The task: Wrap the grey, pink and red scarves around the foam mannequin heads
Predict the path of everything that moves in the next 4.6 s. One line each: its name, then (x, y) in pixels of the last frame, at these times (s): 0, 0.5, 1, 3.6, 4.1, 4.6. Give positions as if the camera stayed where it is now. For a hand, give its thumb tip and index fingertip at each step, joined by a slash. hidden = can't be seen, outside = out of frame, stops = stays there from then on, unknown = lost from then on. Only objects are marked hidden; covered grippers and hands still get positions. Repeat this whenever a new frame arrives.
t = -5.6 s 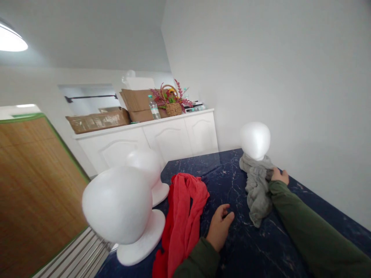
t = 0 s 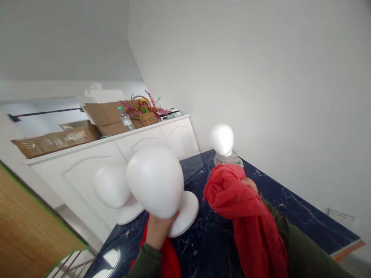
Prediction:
pink scarf: hidden hidden outside (181, 222) stops
white foam mannequin head: (159, 187) (179, 186) stops
left hand: (175, 211)/(165, 198) (191, 214)/(176, 199) outside/(203, 263) (181, 232)/(188, 227) unknown

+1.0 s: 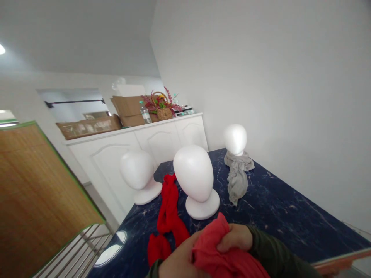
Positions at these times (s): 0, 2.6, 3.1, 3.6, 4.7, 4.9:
pink scarf: (220, 253) (190, 208) (191, 211) (190, 210) (194, 210) (194, 210)
left hand: outside/(218, 238) (194, 215)/(200, 212) unknown
right hand: (221, 249)/(208, 250) (218, 194)/(219, 189) (204, 205)/(203, 203) (203, 221)/(203, 209) (215, 206)/(212, 196) (214, 209)/(210, 197)

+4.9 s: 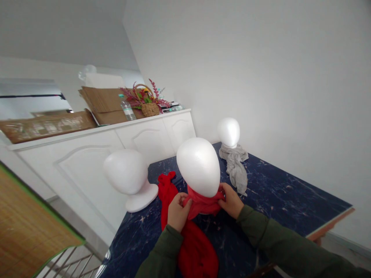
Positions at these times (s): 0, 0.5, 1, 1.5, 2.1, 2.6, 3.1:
pink scarf: (204, 204) (202, 203) (218, 199) (239, 182) (257, 168) stops
red scarf: (190, 238) (190, 238) (190, 238) (190, 238) (190, 238) (182, 226) (195, 208)
white foam mannequin head: (199, 170) (199, 170) (189, 177) (229, 158) (260, 142) stops
left hand: (192, 199)/(189, 197) (186, 196)/(183, 194) (201, 208)/(203, 201) (197, 206)/(192, 191) (196, 205)/(193, 193) (176, 204)/(168, 196) (193, 208)/(194, 192)
right hand: (222, 200)/(217, 189) (218, 198)/(218, 186) (225, 194)/(225, 178) unknown

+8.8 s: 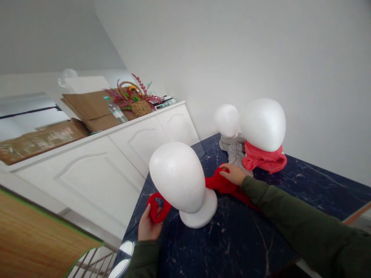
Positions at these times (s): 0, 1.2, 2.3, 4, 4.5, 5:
red scarf: (216, 184) (209, 231) (203, 227) (188, 221) (183, 215) (200, 222)
left hand: (154, 205)/(156, 201) (198, 226)/(202, 218) (203, 231)/(207, 222) (178, 231)/(181, 228) (152, 212)/(157, 212) (193, 220)/(185, 201)
right hand: (221, 174)/(220, 170) (210, 213)/(203, 214) (204, 240)/(213, 236) (199, 233)/(199, 232) (213, 196)/(217, 189) (220, 203)/(213, 200)

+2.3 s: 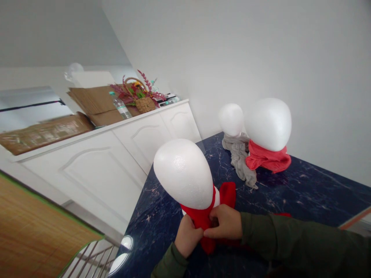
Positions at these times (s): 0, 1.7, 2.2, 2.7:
red scarf: (206, 222) (191, 216) (186, 211) (202, 218)
left hand: (206, 226)/(210, 218) (180, 225)/(184, 222) (155, 206)/(160, 206) (195, 215)/(188, 197)
right hand: (207, 235)/(215, 232) (201, 228)/(202, 227) (217, 192)/(220, 186) (222, 200)/(215, 197)

